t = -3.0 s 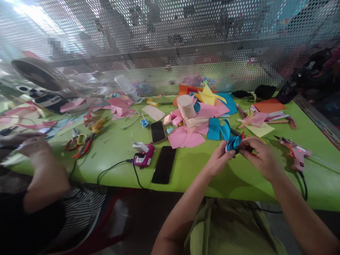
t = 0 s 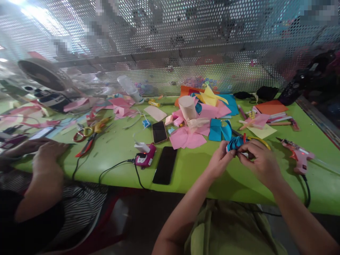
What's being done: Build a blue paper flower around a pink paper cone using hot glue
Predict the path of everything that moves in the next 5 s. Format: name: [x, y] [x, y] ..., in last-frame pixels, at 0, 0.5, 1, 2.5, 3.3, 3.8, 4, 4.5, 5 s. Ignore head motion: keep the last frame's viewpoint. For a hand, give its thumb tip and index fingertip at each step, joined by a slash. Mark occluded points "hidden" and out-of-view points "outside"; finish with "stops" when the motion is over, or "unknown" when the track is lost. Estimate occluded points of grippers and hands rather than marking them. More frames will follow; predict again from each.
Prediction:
left hand: [236, 150]/[232, 150] [231, 146]/[233, 148] [231, 145]/[232, 149] [238, 161]/[233, 149] [237, 160]/[233, 148] [236, 158]/[235, 149] [237, 157]/[236, 150] [238, 157]/[235, 149] [239, 158]/[234, 149]
right hand: [240, 151]/[239, 154] [240, 152]/[238, 153] [236, 152]/[237, 155] [237, 154]/[237, 156] [239, 154]/[238, 155] [244, 151]/[243, 148] [244, 153]/[241, 149] [244, 150]/[242, 150] [239, 152]/[238, 152]

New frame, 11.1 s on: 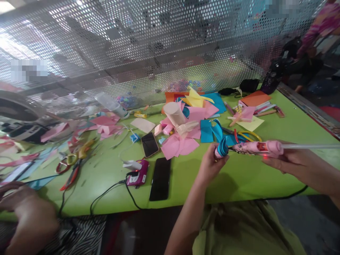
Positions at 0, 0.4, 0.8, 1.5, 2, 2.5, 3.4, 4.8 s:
blue paper flower on pink cone: [223, 147] [222, 148] [223, 147] [222, 147] [219, 148] [218, 147] [228, 150] [231, 154]
pink hot glue gun: [263, 148] [263, 149] [263, 149] [262, 149] [288, 132] [298, 136] [301, 146] [301, 146]
left hand: [229, 156]/[223, 150] [229, 156]/[223, 150] [229, 156]/[223, 150] [229, 156]/[223, 150] [229, 155]/[222, 150] [231, 157]/[224, 149] [234, 165]/[226, 152] [236, 169]/[226, 155]
right hand: [257, 159]/[245, 152] [258, 161]/[245, 152] [258, 160]/[246, 151] [259, 160]/[246, 151] [282, 141]/[285, 157] [293, 139]/[300, 151] [239, 157]/[234, 157] [238, 158]/[239, 161]

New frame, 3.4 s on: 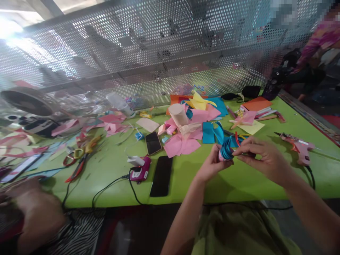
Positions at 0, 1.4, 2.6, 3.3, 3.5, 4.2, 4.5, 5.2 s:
blue paper flower on pink cone: [228, 149] [231, 153] [234, 153] stops
left hand: [234, 164]/[226, 152] [235, 167]/[227, 155] [235, 165]/[229, 155] [236, 167]/[230, 155] [235, 168]/[230, 155] [238, 172]/[231, 157] [236, 168]/[231, 156] [237, 167]/[231, 157]
right hand: [238, 155]/[233, 155] [237, 157]/[238, 160] [237, 161]/[241, 164] [241, 158]/[241, 162] [242, 158]/[240, 161] [242, 161]/[239, 163] [242, 161]/[238, 163] [239, 163]/[239, 166]

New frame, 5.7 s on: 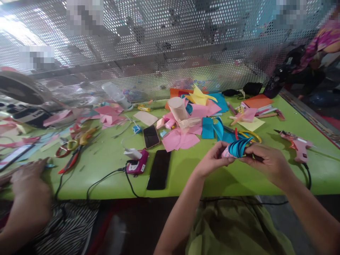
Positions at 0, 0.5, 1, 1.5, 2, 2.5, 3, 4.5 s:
blue paper flower on pink cone: [236, 148] [236, 147] [237, 147] [225, 139] [220, 139] [213, 133] [216, 132] [224, 114]
left hand: [239, 162]/[230, 151] [237, 160]/[230, 150] [240, 161]/[230, 148] [235, 152]/[225, 142] [232, 148]/[221, 143] [227, 143]/[218, 144] [229, 144]/[217, 141] [233, 123]/[226, 119]
right hand: [240, 157]/[241, 159] [240, 158]/[241, 154] [236, 155]/[244, 160] [230, 154]/[231, 142] [232, 153]/[230, 142] [237, 152]/[234, 143] [239, 150]/[235, 142] [250, 157]/[242, 154]

